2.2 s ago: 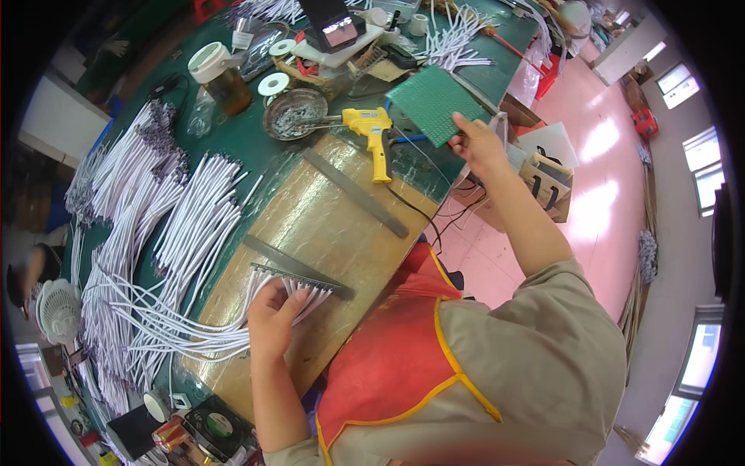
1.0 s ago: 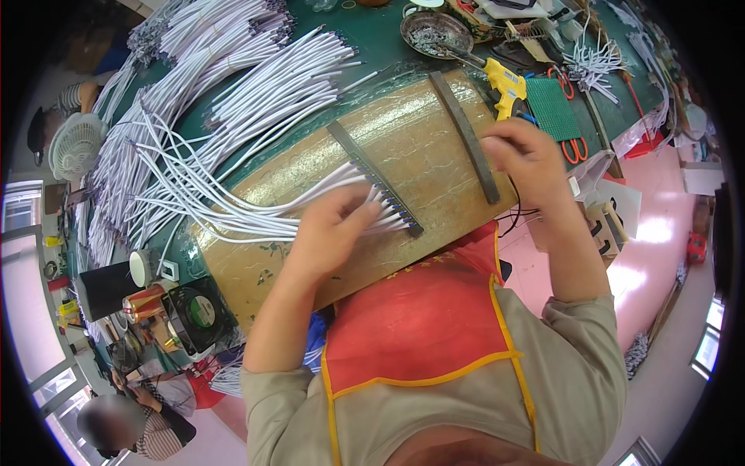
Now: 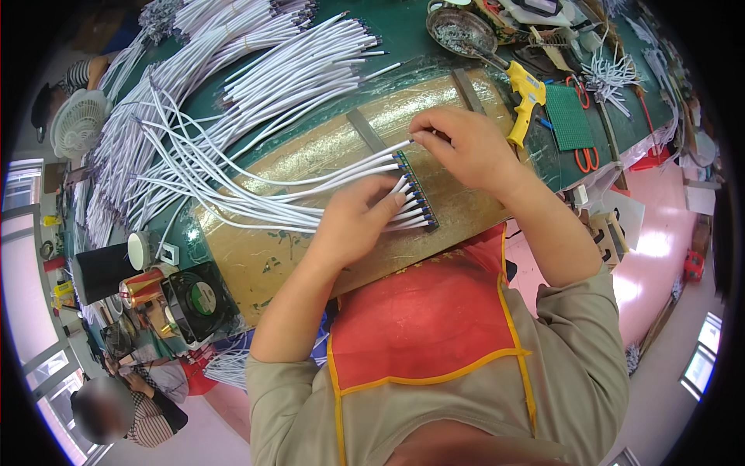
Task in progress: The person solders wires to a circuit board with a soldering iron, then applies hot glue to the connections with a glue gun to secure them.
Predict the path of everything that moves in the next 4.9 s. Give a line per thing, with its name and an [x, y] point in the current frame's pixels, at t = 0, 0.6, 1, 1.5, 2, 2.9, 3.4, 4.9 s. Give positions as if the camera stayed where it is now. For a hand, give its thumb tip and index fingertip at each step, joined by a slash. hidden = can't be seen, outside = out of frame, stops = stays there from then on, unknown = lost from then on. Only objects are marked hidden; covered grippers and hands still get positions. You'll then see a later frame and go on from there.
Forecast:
left hand: [400, 200]/[398, 189] [389, 142]/[378, 127] [392, 144]/[389, 138] [405, 156]/[396, 150] [405, 151]/[397, 147] [399, 160]/[393, 147] [392, 152]/[388, 137] [395, 163]/[388, 143]
right hand: [419, 137]/[416, 128] [405, 129]/[399, 128] [405, 131]/[399, 120] [407, 139]/[403, 134] [408, 131]/[397, 121] [412, 159]/[409, 159] [407, 146]/[405, 148] [411, 158]/[407, 159]

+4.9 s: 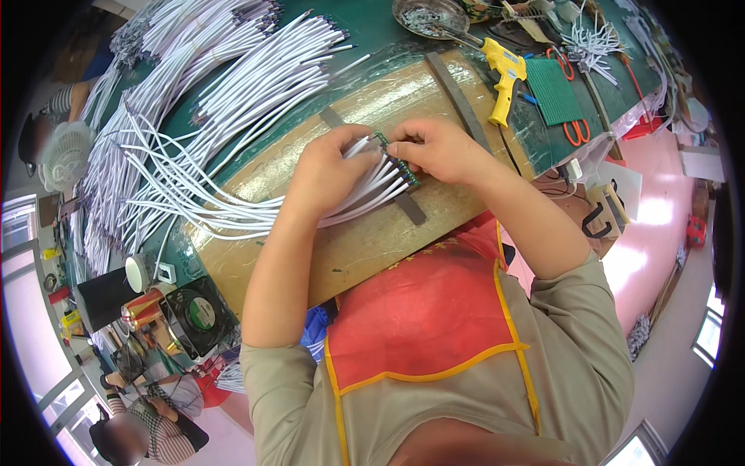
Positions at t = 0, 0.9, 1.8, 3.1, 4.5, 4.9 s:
left hand: [375, 157]/[367, 137] [382, 157]/[372, 142] [379, 157]/[371, 141] [381, 163]/[372, 149] [365, 182]/[368, 171] [370, 170]/[370, 167]
right hand: [391, 150]/[387, 151] [388, 145]/[388, 148] [392, 151]/[392, 150] [393, 149]/[387, 153] [385, 189]/[365, 171] [387, 173]/[382, 161]

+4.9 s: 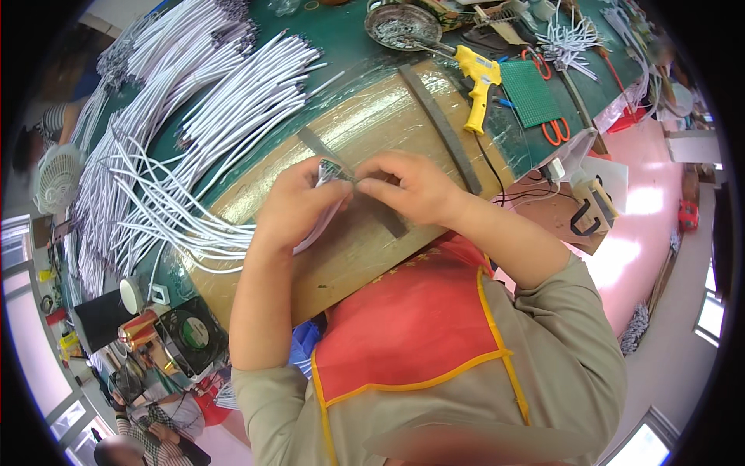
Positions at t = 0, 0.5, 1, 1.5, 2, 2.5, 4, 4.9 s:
bunch of white cables with circuit strip: [212, 241] [198, 233] [185, 254] [199, 256] [204, 254] [202, 253] [205, 246] [214, 242]
flat gray metal bar: [355, 183] [355, 183] [355, 183] [355, 183] [349, 177] [314, 146] stops
left hand: [348, 187]/[348, 184] [339, 206]/[342, 199] [313, 191]/[299, 184] [318, 175]/[298, 148] [305, 178]/[292, 157] [298, 173]/[290, 153] [300, 182]/[294, 176] [395, 262]/[382, 250]
right hand: [365, 189]/[359, 178] [362, 200]/[359, 194] [503, 120]/[507, 120] [415, 194]/[416, 172] [376, 222]/[366, 187] [338, 192]/[329, 161] [415, 168]/[410, 145] [381, 191]/[380, 200]

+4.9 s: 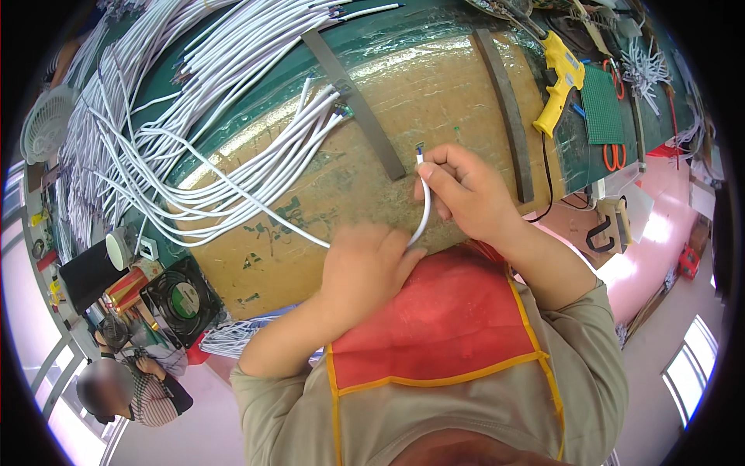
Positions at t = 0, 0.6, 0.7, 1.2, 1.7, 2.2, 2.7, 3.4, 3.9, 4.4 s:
long white cable: [274, 214] [267, 223] [266, 222] [257, 221] [273, 244] [267, 224] [271, 230] [272, 231] [277, 225] [276, 222]
left hand: [418, 254]/[407, 238] [385, 214]/[386, 179] [378, 196]/[387, 162] [376, 183]/[384, 146] [302, 13]/[297, 9] [278, 17]/[276, 12] [270, 77]/[260, 68] outside [295, 76]/[303, 52] [363, 179]/[361, 169]
right hand: [421, 172]/[417, 180] [401, 191]/[412, 180] [403, 193]/[414, 181] [411, 203]/[410, 178] [407, 212]/[401, 180] [414, 202]/[407, 172] [409, 206]/[403, 171] [411, 202]/[401, 172] [411, 201]/[407, 169] [421, 176]/[403, 180]

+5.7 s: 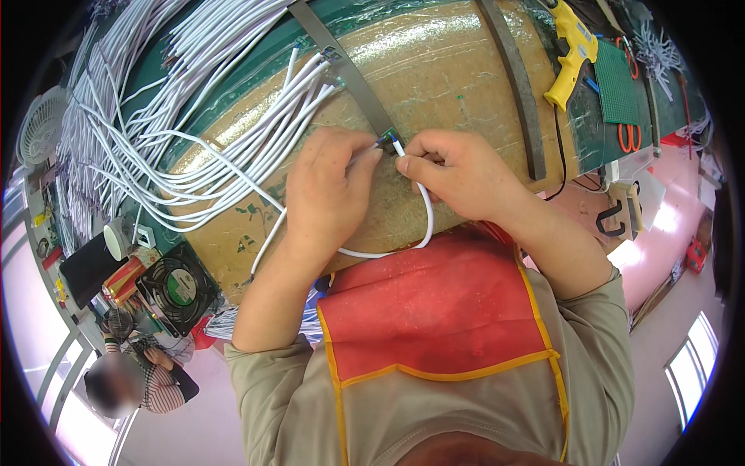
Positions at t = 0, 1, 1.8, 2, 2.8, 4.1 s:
short white cable: [286, 210] [286, 197] [284, 196] [285, 201] [304, 189] [305, 189]
yellow soldering gun: [575, 37] [575, 37] [574, 39] [584, 41] [543, 191] [529, 200]
right hand: [402, 164]/[411, 172] [396, 167]/[409, 164] [553, 62]/[572, 77] [573, 72]/[585, 76] [522, 244]/[503, 183] [505, 238]/[498, 211]

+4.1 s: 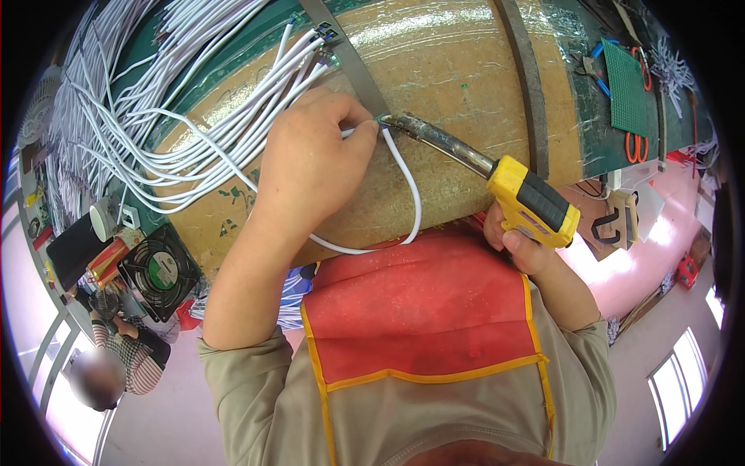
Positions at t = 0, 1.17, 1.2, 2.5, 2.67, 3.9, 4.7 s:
yellow soldering gun: [530, 202] [523, 208] [523, 208] [529, 207] [545, 206] [558, 171] [569, 168]
left hand: [364, 127]/[353, 121] [368, 126]/[358, 126] [367, 126]/[358, 126] [368, 127]/[358, 127] [368, 127]/[358, 127] [365, 131]/[354, 126] [349, 105]/[355, 79]
right hand: [500, 237]/[494, 208] [489, 241]/[483, 213] [489, 240]/[483, 213] [493, 242]/[485, 219] [500, 246]/[492, 200] [519, 212]/[506, 148] [521, 209]/[508, 146]

